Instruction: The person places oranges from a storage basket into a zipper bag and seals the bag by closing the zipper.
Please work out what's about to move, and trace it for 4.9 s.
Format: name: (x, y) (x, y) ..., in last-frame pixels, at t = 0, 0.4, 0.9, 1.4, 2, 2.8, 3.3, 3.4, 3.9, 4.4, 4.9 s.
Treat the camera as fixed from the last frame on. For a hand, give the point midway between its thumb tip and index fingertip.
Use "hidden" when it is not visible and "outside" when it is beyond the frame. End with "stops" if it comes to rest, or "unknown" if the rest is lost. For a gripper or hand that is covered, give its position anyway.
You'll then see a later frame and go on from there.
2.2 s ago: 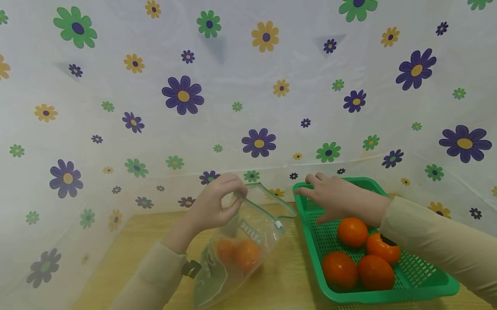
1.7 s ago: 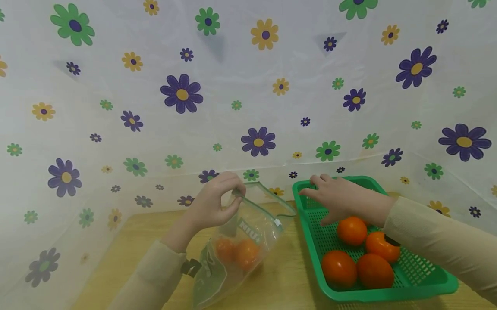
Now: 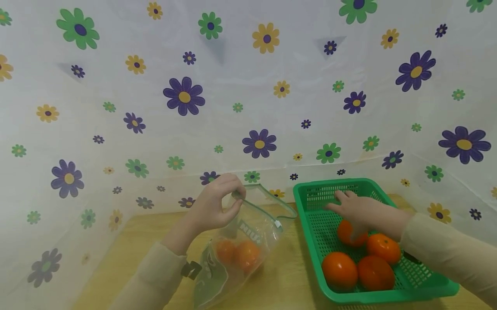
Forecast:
right hand: (325, 220) (328, 224) (329, 226) (331, 228) stops

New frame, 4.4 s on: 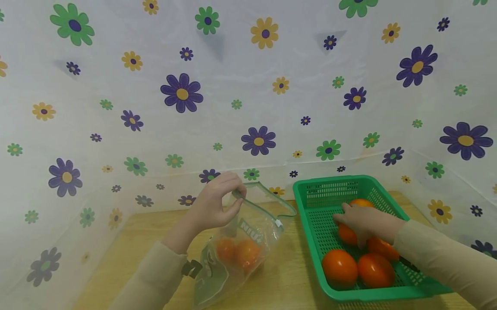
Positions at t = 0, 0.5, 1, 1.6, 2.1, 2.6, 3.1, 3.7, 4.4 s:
orange: (351, 231) (350, 230) (347, 227) (343, 222) (341, 220) (339, 217) (336, 212) (334, 209) (329, 209)
right hand: (335, 230) (334, 227) (330, 225) (327, 222) (324, 220) (321, 216) (318, 211) (318, 209) (313, 209)

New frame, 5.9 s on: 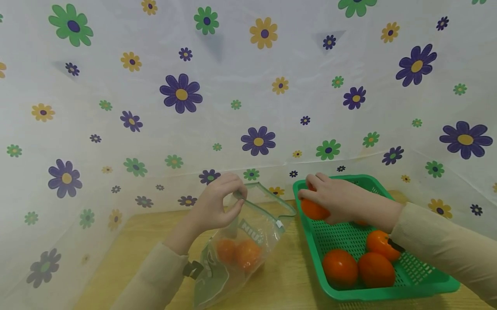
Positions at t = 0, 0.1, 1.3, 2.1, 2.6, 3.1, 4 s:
clear zipper bag: (240, 244) (240, 244) (239, 242) (239, 233) stops
orange: (316, 206) (315, 205) (298, 200) (292, 186) (281, 190) (279, 197) (260, 235)
left hand: (237, 194) (237, 194) (235, 193) (232, 183) stops
right hand: (301, 205) (300, 205) (284, 201) (278, 189) (270, 195) (268, 202) (270, 201)

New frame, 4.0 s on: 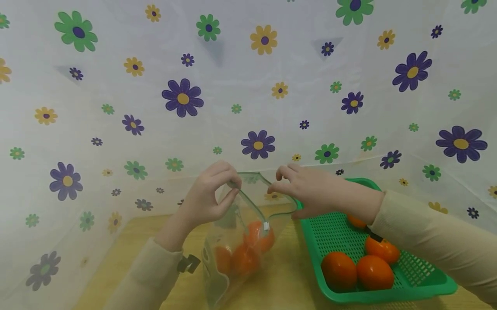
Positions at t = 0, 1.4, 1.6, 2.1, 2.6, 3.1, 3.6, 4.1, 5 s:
right hand: (270, 204) (281, 203) (283, 202) (286, 201) (291, 200) (295, 199) (299, 199) (304, 199) (314, 198)

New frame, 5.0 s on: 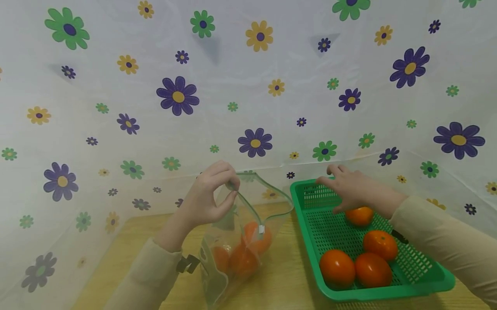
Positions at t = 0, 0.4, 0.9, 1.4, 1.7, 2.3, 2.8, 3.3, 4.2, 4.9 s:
right hand: (312, 196) (316, 196) (322, 196) (325, 199) (328, 201) (332, 204) (334, 206) (334, 208) (337, 212) (337, 212)

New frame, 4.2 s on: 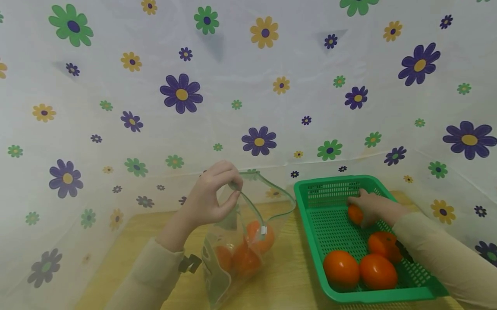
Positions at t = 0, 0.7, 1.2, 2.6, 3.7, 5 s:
orange: (360, 214) (361, 213) (362, 214) (361, 214) (361, 212) (353, 206)

